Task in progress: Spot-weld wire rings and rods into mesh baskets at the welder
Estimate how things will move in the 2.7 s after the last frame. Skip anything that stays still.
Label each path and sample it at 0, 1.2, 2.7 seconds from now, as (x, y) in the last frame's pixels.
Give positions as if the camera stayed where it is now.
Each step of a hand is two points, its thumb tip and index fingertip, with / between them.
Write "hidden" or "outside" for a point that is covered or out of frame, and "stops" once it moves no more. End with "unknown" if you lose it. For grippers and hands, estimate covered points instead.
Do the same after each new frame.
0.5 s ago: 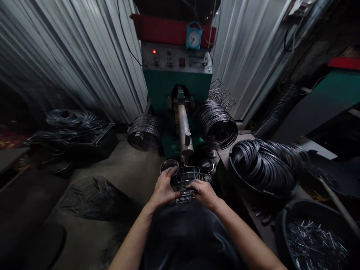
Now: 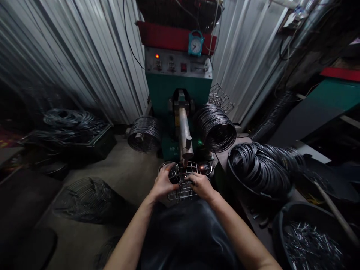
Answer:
right hand: (189, 183)/(183, 180) (212, 210)/(206, 209) (189, 159)/(194, 163)

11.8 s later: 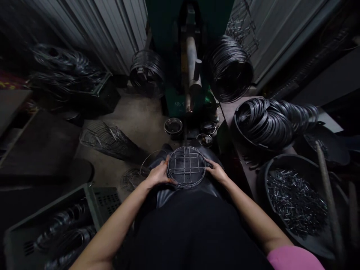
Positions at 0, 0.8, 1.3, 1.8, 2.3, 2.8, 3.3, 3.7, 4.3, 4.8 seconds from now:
large wire ring: (156, 168) (156, 168) (156, 168) (163, 164) (180, 147) hidden hidden hidden hidden hidden
right hand: (204, 168)/(202, 158) (206, 163)/(204, 158) (205, 164)/(203, 158) (214, 152)/(211, 150) (200, 157)/(196, 155) (203, 155)/(200, 149) (203, 160)/(201, 152) (202, 163)/(201, 154) (210, 149)/(211, 146) (218, 149)/(219, 148)

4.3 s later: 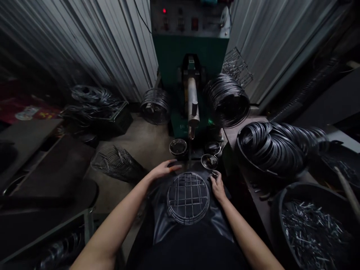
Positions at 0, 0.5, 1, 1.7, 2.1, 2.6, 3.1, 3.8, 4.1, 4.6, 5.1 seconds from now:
wire mesh basket: (188, 197) (187, 196) (180, 178) (193, 167) (194, 164) (194, 156) (191, 150) (190, 147) (192, 144) (191, 140) (188, 140)
left hand: (181, 166)/(178, 162) (191, 179)/(188, 176) (172, 186)/(173, 161) (188, 173)/(189, 155) (188, 170)/(188, 152) (185, 162)/(186, 146) (187, 152)/(187, 139) (187, 147)/(187, 133) (190, 147)/(187, 134) (189, 141)/(187, 129) (183, 150)/(174, 132)
right hand: (212, 175)/(213, 171) (221, 174)/(222, 173) (220, 184)/(219, 182) (194, 169)/(192, 168) (194, 171)/(190, 164) (194, 163)/(189, 162) (193, 154)/(189, 152) (195, 149)/(190, 145) (198, 146)/(197, 142) (201, 140)/(199, 140) (222, 168)/(224, 166)

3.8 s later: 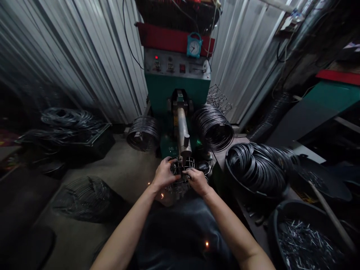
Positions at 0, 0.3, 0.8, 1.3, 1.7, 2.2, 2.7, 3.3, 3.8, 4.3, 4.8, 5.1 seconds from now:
wire mesh basket: (181, 175) (183, 172) (182, 168) (178, 167) (178, 169) (180, 188) (184, 190) (187, 195) (186, 189) (182, 180) stops
left hand: (178, 176)/(177, 161) (180, 175)/(177, 161) (180, 168)/(177, 156) (173, 179)/(163, 160) (172, 178)/(161, 162) (173, 198)/(163, 177) (180, 198)/(177, 179) (182, 203)/(180, 183) (181, 197)/(177, 178) (177, 186)/(175, 169) (178, 182)/(176, 167) (180, 182)/(176, 167)
right hand: (186, 176)/(181, 174) (189, 174)/(187, 170) (192, 167)/(190, 167) (214, 194)/(216, 191) (218, 187)/(219, 187) (219, 195)/(219, 194) (198, 201)/(195, 193) (192, 203)/(186, 199) (188, 197)/(184, 195) (186, 185)/(181, 183) (186, 182)/(181, 181) (187, 182)/(183, 181)

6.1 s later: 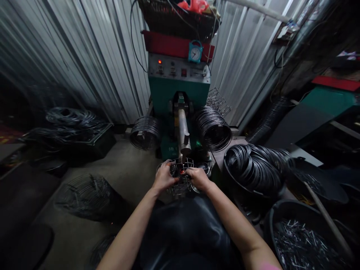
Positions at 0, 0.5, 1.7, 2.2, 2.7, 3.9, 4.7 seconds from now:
wire mesh basket: (181, 175) (181, 171) (180, 166) (176, 167) (176, 167) (184, 182) (181, 174)
left hand: (178, 178)/(176, 164) (179, 175)/(175, 161) (178, 168)/(172, 156) (171, 177)/(160, 160) (170, 176)/(159, 163) (178, 189)/(177, 174) (179, 174)/(176, 162)
right hand: (188, 178)/(182, 176) (189, 174)/(186, 166) (208, 197)/(209, 197) (214, 191)/(215, 190) (220, 197)/(220, 196) (187, 192)/(182, 188) (187, 175)/(181, 173)

